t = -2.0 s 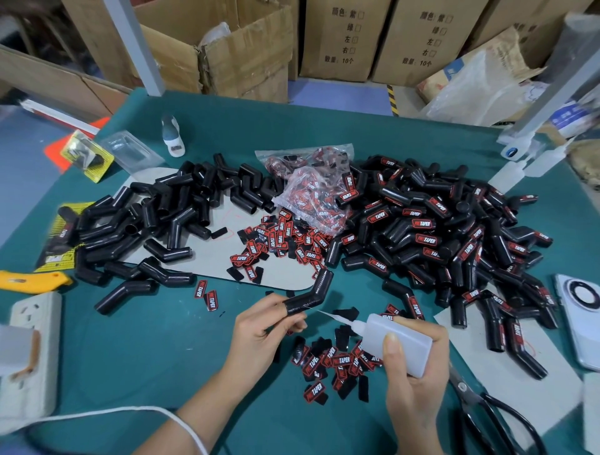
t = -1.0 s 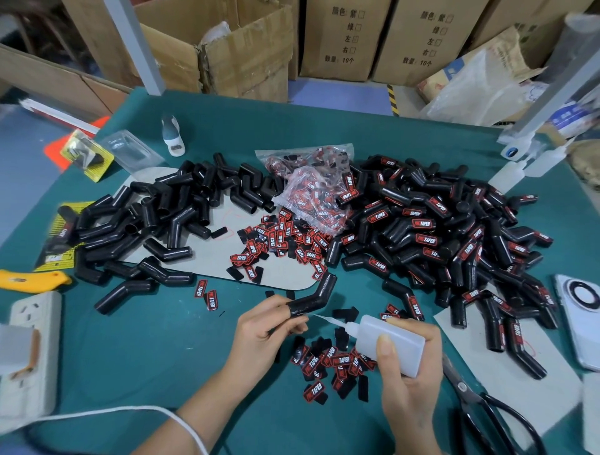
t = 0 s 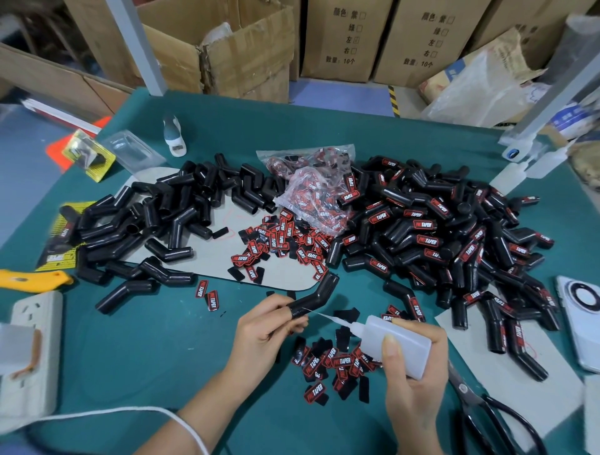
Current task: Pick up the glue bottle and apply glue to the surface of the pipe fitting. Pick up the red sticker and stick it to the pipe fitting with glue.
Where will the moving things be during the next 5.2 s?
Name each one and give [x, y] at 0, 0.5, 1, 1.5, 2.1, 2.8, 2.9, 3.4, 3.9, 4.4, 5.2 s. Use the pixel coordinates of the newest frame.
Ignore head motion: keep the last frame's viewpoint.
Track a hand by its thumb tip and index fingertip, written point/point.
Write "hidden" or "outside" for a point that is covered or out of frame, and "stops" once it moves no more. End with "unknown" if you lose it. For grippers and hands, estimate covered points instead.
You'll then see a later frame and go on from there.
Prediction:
white glue bottle: [396, 346] [414, 335] [363, 283] [365, 291] stops
black angled pipe fitting: [317, 299] [313, 302] [273, 287] [263, 290] [277, 295] [267, 289] [269, 287] [266, 288] [281, 301] [286, 307] [287, 309]
red TAPER sticker: hidden hidden [294, 327] [294, 327] [292, 331] [291, 336] [290, 336] [299, 331] [307, 317] [300, 322] [299, 322]
left hand: [297, 314]/[306, 312] [296, 306]/[301, 319] [259, 280]/[262, 272] [255, 276]/[268, 261] [274, 300]/[286, 277] [266, 296]/[270, 272] [266, 294]/[263, 274] [263, 289]/[255, 263] [275, 303]/[272, 265] [285, 317]/[284, 273] [290, 321]/[289, 277]
right hand: [389, 339]/[399, 321] [412, 328]/[420, 317] [355, 291]/[371, 282] [355, 320]/[361, 313] [294, 324]/[298, 322] [295, 326]/[298, 328] [294, 327]/[297, 327] [305, 328]/[305, 331] [308, 317]/[310, 314] [300, 319]/[306, 320] [300, 319]/[306, 321]

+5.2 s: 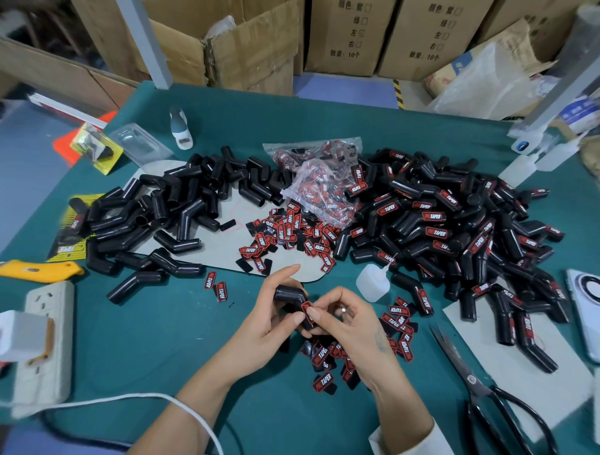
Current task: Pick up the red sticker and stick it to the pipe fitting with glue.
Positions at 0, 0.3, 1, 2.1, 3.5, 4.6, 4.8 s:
black angled pipe fitting: [296, 299] [297, 299] [294, 294] [289, 288] [292, 295] [293, 298] [294, 300]
red TAPER sticker: [308, 311] [308, 311] [307, 307] [307, 293] [309, 298] stops
left hand: [299, 311]/[298, 267] [298, 310]/[297, 267] [295, 305]/[291, 260] [297, 292]/[276, 257] [304, 300]/[301, 285] [303, 304]/[303, 288] [305, 307]/[305, 289]
right hand: [309, 309]/[314, 311] [309, 308]/[314, 310] [311, 306]/[316, 305] [311, 299]/[310, 301] [310, 306]/[312, 306] [308, 307]/[308, 300] [311, 306]/[310, 305]

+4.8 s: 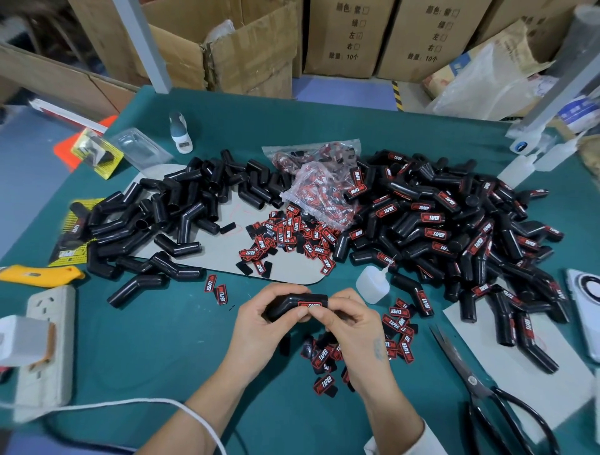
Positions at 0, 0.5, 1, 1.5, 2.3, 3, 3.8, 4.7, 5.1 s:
black angled pipe fitting: [294, 302] [294, 302] [294, 301] [289, 291] [289, 286] [291, 285] [290, 281] [294, 286] [294, 285]
red TAPER sticker: [310, 304] [310, 304] [310, 302] [303, 293] [305, 288] [306, 288] [305, 284] [309, 290] [309, 289]
left hand: [306, 309]/[305, 292] [304, 309]/[304, 291] [306, 306]/[305, 289] [299, 295]/[298, 280] [301, 289]/[299, 275] [303, 290]/[300, 276] [302, 284]/[301, 271] [304, 291]/[306, 273] [304, 291]/[306, 273]
right hand: [311, 308]/[310, 307] [312, 309]/[309, 311] [312, 308]/[310, 308] [305, 298]/[303, 297] [307, 292]/[305, 294] [307, 292]/[306, 295] [305, 284]/[304, 289] [311, 291]/[307, 291] [309, 293]/[307, 292]

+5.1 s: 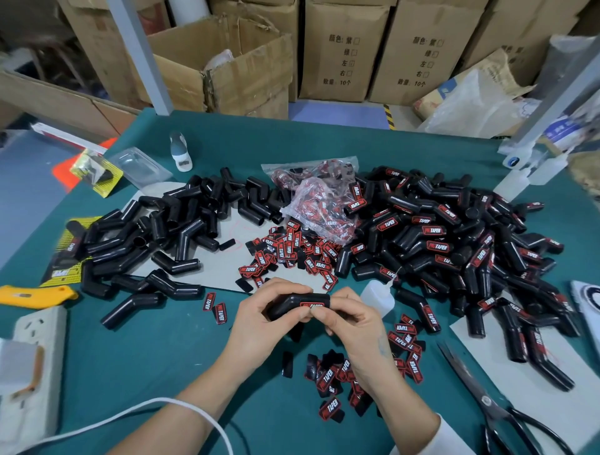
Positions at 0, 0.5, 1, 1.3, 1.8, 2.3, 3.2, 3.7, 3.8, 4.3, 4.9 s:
black angled pipe fitting: [296, 301] [297, 302] [297, 303] [298, 303] [298, 303] [296, 302] [295, 308] [294, 287] [297, 287] [296, 296] [298, 289]
red TAPER sticker: [312, 305] [312, 305] [313, 306] [312, 306] [311, 306] [312, 306] [316, 307] [311, 285] [314, 286] [313, 294] [313, 291]
left hand: [307, 307]/[309, 288] [309, 307]/[309, 289] [306, 308]/[309, 292] [310, 307]/[311, 292] [307, 306]/[308, 294] [305, 305]/[305, 295] [307, 305]/[312, 302] [305, 286]/[310, 281] [307, 283]/[313, 277] [307, 291]/[311, 282] [305, 292]/[304, 280]
right hand: [313, 310]/[310, 308] [314, 311]/[311, 307] [313, 311]/[310, 308] [314, 309]/[311, 311] [316, 309]/[311, 310] [316, 307]/[311, 315] [323, 305]/[316, 323] [315, 282]/[307, 299] [317, 281]/[312, 302] [318, 282]/[323, 319] [326, 285]/[319, 317]

